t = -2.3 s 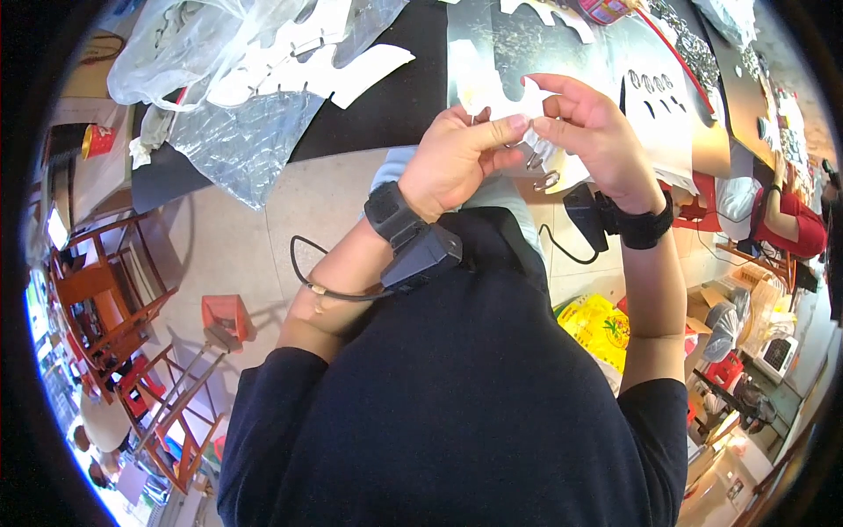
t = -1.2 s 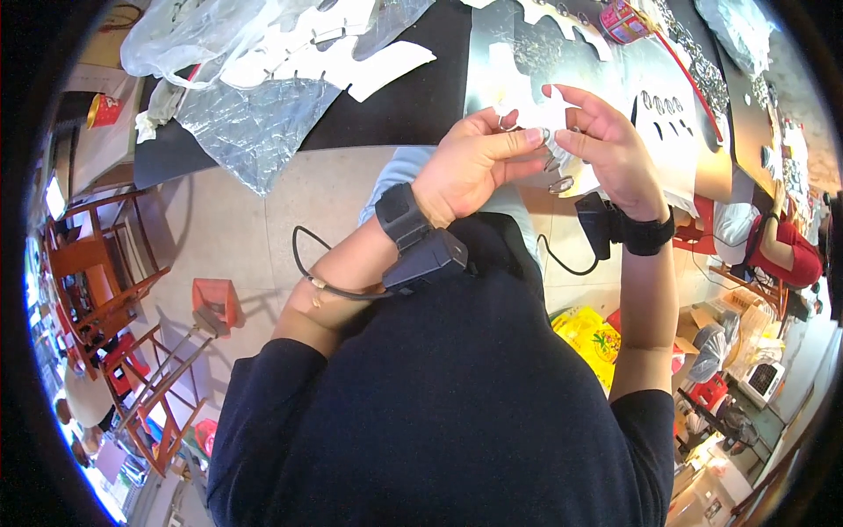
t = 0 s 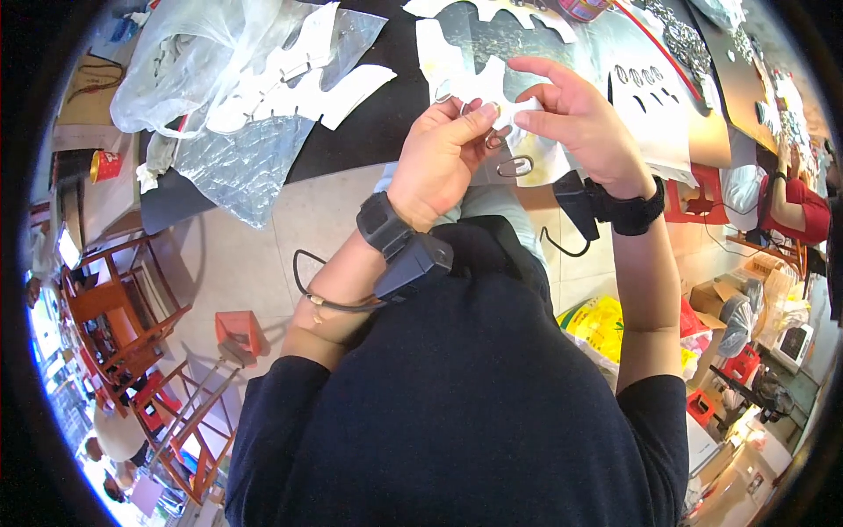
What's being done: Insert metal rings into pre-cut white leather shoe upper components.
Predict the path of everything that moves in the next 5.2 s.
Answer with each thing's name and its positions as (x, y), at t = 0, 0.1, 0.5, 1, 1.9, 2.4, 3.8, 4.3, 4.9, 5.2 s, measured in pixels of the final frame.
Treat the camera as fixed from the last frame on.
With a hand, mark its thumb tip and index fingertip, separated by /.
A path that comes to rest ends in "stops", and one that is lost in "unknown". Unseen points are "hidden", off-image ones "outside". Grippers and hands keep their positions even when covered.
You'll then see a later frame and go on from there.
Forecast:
white leather shoe upper with metal rings: (498, 105) (498, 102) (520, 121) (526, 85) (511, 98) (519, 87) (500, 106) (492, 126) (483, 122) (481, 112)
left hand: (487, 110)/(486, 99) (496, 112)/(493, 100) (508, 110)/(508, 101) (527, 95)/(500, 78) (493, 86)/(505, 87) (474, 79)/(495, 81) (504, 111)/(489, 103) (490, 111)/(490, 101) (467, 95)/(466, 85) (489, 120)/(470, 99)
right hand: (522, 115)/(509, 68) (523, 119)/(511, 71) (533, 121)/(514, 82) (546, 123)/(534, 79) (517, 110)/(503, 53) (524, 87)/(512, 42) (525, 96)/(509, 73) (507, 103)/(505, 93) (511, 111)/(503, 96) (503, 100)/(497, 83)

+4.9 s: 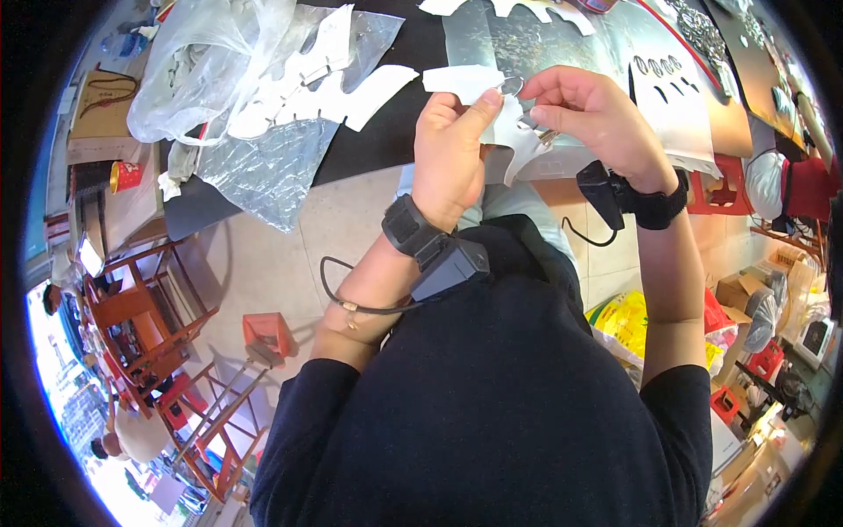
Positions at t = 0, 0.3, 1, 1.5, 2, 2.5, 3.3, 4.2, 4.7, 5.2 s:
white leather shoe upper with metal rings: (510, 119) (507, 109) (503, 102) (520, 90) (534, 92) (543, 113) (509, 72) (507, 121) (537, 108) (530, 127)
left hand: (492, 93)/(490, 83) (516, 117)/(494, 96) (508, 111)/(459, 69) (496, 106)/(432, 69) (520, 168)/(539, 118) (532, 134)/(549, 87) (494, 58)/(511, 51) (523, 84)/(524, 92) (513, 88)/(528, 90) (528, 109)/(538, 121)
right hand: (537, 108)/(527, 93) (528, 96)/(520, 79) (536, 108)/(523, 84) (559, 89)/(541, 60) (559, 75)/(540, 55) (594, 57)/(546, 48) (530, 58)/(537, 52) (526, 100)/(529, 88) (545, 110)/(546, 104) (540, 134)/(535, 123)

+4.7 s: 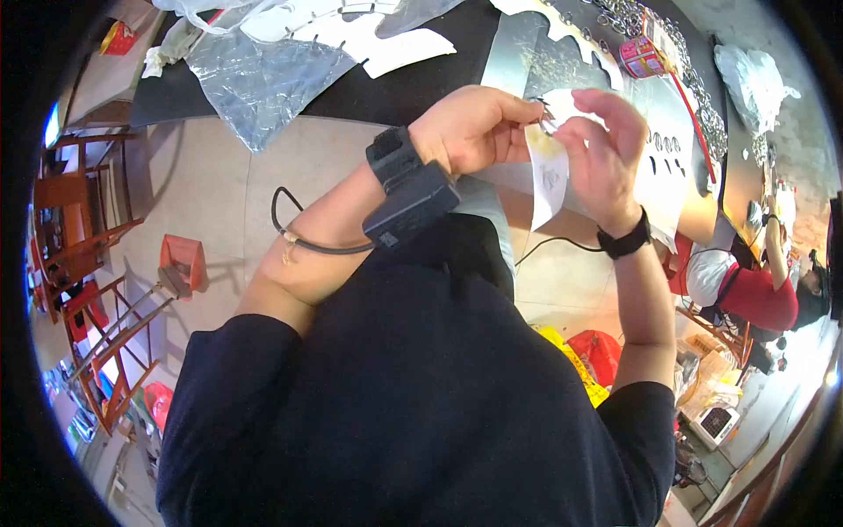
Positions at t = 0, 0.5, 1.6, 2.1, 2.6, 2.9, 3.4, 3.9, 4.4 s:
white leather shoe upper with metal rings: (551, 129) (537, 143) (537, 99) (517, 97) (520, 100) (519, 100) (537, 105) stops
left hand: (537, 102)/(548, 110) (543, 126)/(544, 140) (538, 128)/(533, 123) (524, 114)/(520, 115) (527, 117)/(524, 118) (519, 116)/(515, 115) (514, 117)/(524, 103) (509, 124)/(519, 113) (511, 128)/(513, 123)
right hand: (556, 134)/(562, 129) (543, 152)/(545, 141) (554, 132)/(565, 100) (550, 137)/(580, 102) (538, 129)/(556, 104) (536, 136)/(563, 102) (543, 129)/(560, 103) (530, 128)/(564, 115) (534, 132)/(567, 115)

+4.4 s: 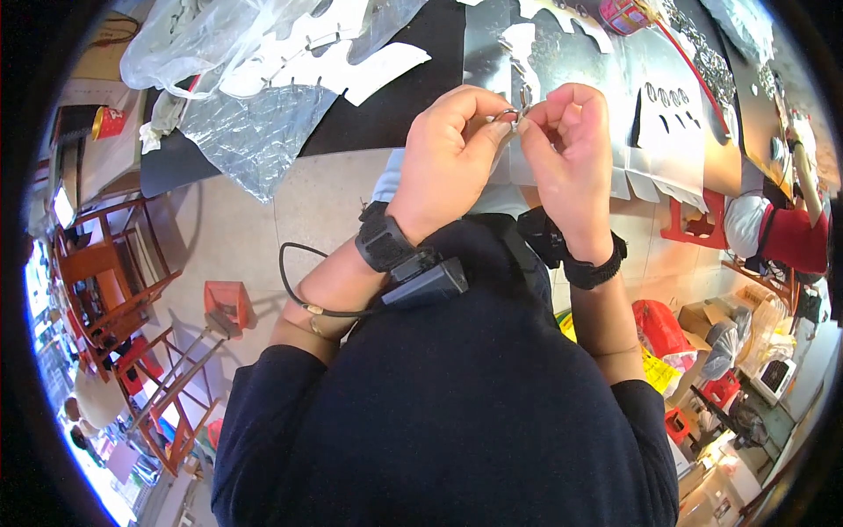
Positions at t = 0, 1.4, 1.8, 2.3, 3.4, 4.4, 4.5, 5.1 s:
white leather shoe upper with metal rings: (519, 100) (511, 143) (536, 138) (549, 132) (569, 128) (550, 123) stops
left hand: (502, 125)/(503, 119) (509, 123)/(507, 94) (523, 130)/(516, 121) (530, 118)/(525, 112) (556, 106)/(545, 106) (534, 88)/(518, 56) (533, 89)/(517, 57) (532, 104)/(532, 54)
right hand: (526, 123)/(555, 98) (531, 147)/(540, 135) (540, 135)/(559, 120) (561, 125)/(586, 116) (576, 122)/(602, 114) (566, 127)/(598, 120) (566, 127)/(597, 121) (568, 129)/(588, 102)

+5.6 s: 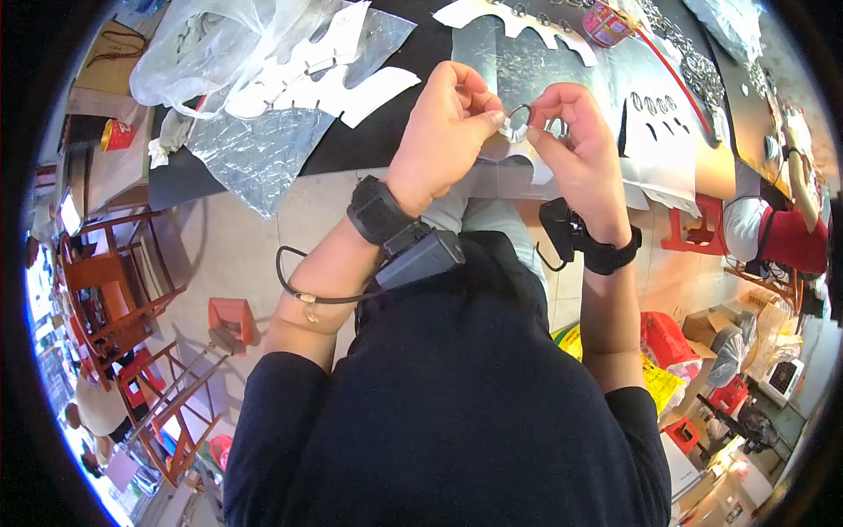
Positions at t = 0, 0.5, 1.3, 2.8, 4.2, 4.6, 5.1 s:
white leather shoe upper with metal rings: (516, 142) (513, 139) (513, 80) (500, 86) (511, 86) stops
left hand: (498, 114)/(483, 87) (501, 112)/(484, 89) (499, 64)/(490, 45) (489, 67)/(478, 51) (501, 64)/(489, 46) stops
right hand: (536, 131)/(541, 102) (536, 125)/(535, 95) (528, 75)/(536, 55) (519, 81)/(522, 50) (529, 76)/(535, 34) stops

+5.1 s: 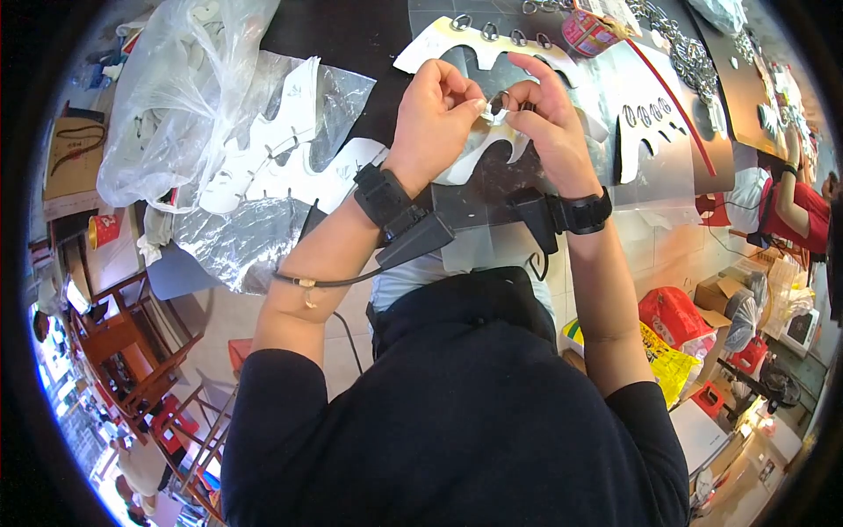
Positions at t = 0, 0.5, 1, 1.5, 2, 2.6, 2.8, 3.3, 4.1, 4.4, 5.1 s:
white leather shoe upper with metal rings: (493, 129) (509, 128) (518, 135) (512, 146) (508, 144) (517, 134) (519, 137) (521, 140) (547, 109) (530, 107) (521, 142)
left hand: (480, 104)/(460, 87) (495, 104)/(479, 82) (506, 119)/(502, 91) (516, 138)/(512, 110) (512, 133)/(508, 105) (508, 127)/(502, 103) (509, 130)/(503, 105) (512, 132)/(508, 108) (388, 41)/(521, 67) (504, 109)/(515, 85) (524, 136)/(504, 118)
right hand: (511, 117)/(511, 61) (534, 118)/(539, 57) (544, 125)/(541, 69) (535, 129)/(525, 72) (528, 136)/(517, 72) (563, 121)/(558, 100) (554, 128)/(541, 104) (553, 132)/(539, 109) (563, 111)/(565, 104) (543, 111)/(547, 101) (532, 127)/(536, 122)

